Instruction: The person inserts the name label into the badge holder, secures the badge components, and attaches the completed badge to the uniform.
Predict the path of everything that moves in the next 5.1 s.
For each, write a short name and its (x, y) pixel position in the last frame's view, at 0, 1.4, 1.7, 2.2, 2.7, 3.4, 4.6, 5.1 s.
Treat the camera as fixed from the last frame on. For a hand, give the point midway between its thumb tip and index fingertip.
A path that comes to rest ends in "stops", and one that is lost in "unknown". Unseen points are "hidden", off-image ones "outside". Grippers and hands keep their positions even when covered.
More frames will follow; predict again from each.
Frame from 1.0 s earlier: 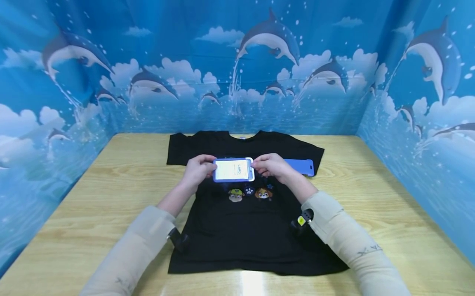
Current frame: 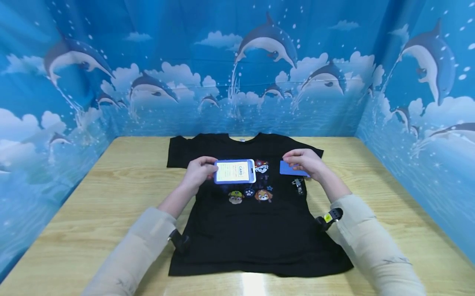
blue badge back cover: (295, 169) (295, 169) (297, 169) (296, 168) (299, 166) (304, 164) (275, 158) (261, 163)
right hand: (284, 158) (312, 163) (310, 169) (310, 171) (312, 165) (317, 161) (292, 155) (277, 158)

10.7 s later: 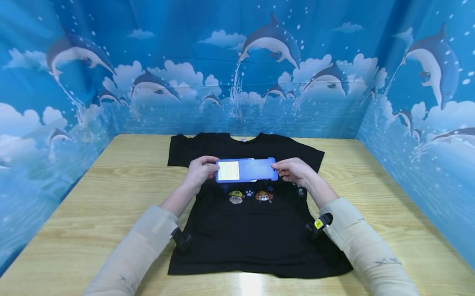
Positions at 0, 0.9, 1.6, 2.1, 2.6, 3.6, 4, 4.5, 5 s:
blue badge holder with white name card: (235, 170) (236, 170) (238, 171) (240, 172) (240, 172) (243, 173) (245, 173) stops
left hand: (218, 163) (220, 163) (222, 164) (223, 164) (224, 165) (226, 166) stops

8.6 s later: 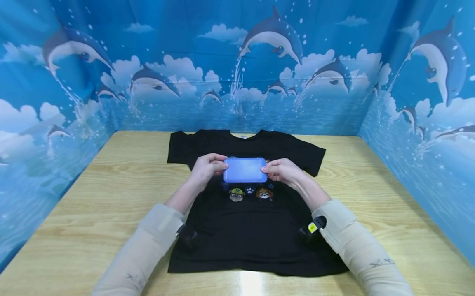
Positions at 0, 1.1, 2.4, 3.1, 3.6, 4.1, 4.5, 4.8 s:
right hand: (263, 170) (261, 169) (266, 163) (284, 162) (295, 166) (300, 171) (299, 176) (298, 180)

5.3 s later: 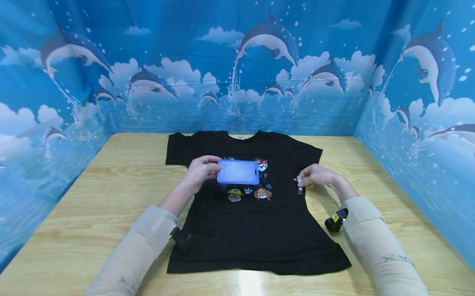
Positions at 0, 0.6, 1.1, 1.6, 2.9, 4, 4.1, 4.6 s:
metal badge clip with clear strap: (299, 184) (302, 181) (301, 177) (296, 168) (273, 158) (265, 163) stops
right hand: (300, 184) (303, 182) (303, 174) (297, 166) (274, 158) (267, 162) stops

